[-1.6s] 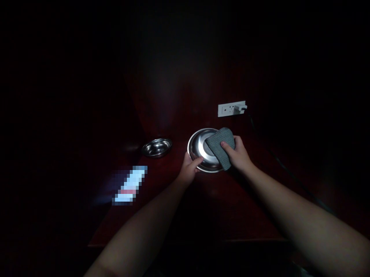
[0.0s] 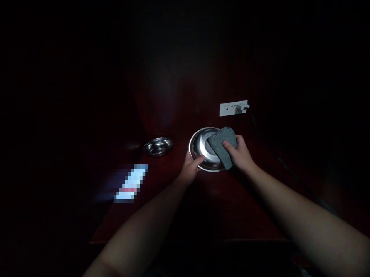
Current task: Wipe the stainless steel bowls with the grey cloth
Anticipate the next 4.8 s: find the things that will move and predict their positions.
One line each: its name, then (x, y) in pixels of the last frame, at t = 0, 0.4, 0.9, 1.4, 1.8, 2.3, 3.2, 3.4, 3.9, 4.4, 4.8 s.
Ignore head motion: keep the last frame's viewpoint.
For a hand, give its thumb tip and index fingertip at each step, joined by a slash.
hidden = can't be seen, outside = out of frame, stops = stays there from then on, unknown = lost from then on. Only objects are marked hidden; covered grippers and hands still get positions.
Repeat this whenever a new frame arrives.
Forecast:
left hand: (205, 157)/(199, 148) (205, 156)/(199, 148) (203, 155)/(198, 147) (202, 156)/(196, 149) (205, 159)/(201, 150) (204, 157)/(199, 148) (203, 156)/(198, 148) (204, 157)/(198, 148) (200, 152)/(198, 146) (199, 152)/(195, 144) (195, 154)/(195, 148)
right hand: (223, 143)/(229, 139) (224, 143)/(229, 139) (223, 143)/(228, 140) (223, 143)/(229, 138) (226, 139)/(231, 136) (223, 141)/(225, 136) (222, 143)/(224, 136) (223, 142)/(225, 135) (221, 142)/(225, 133) (219, 144)/(222, 137) (219, 145)/(221, 138)

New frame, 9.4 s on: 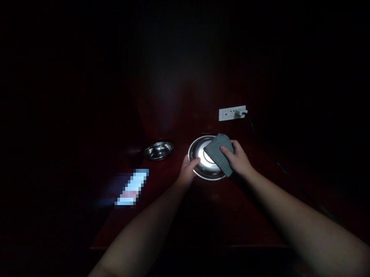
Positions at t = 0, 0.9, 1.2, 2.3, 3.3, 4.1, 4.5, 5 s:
grey cloth: (220, 152) (222, 151) (221, 151) (220, 153) (222, 152) (222, 151) (223, 150) (226, 147)
left hand: (199, 159)/(197, 153) (206, 162)/(201, 156) (205, 162)/(201, 155) (200, 160)/(197, 154) (201, 160)/(199, 153) (201, 159)/(199, 153) (202, 160)/(199, 152) (206, 165)/(201, 155)

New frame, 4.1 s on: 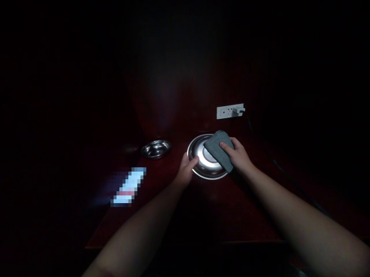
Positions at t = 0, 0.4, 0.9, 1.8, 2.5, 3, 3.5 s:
left hand: (198, 157)/(196, 151) (199, 158)/(197, 150) (204, 162)/(199, 153) (201, 156)/(197, 153) (203, 158)/(197, 151) (200, 157)/(195, 153) (202, 160)/(196, 153)

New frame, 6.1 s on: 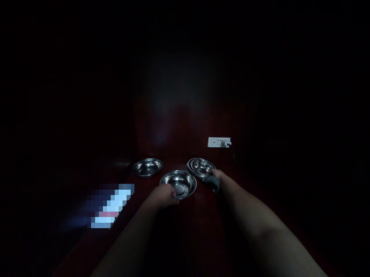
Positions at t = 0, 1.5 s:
stainless steel bowl: (179, 184) (189, 178)
grey cloth: (212, 182) (217, 191)
left hand: (178, 204)/(176, 201) (189, 193)/(184, 173)

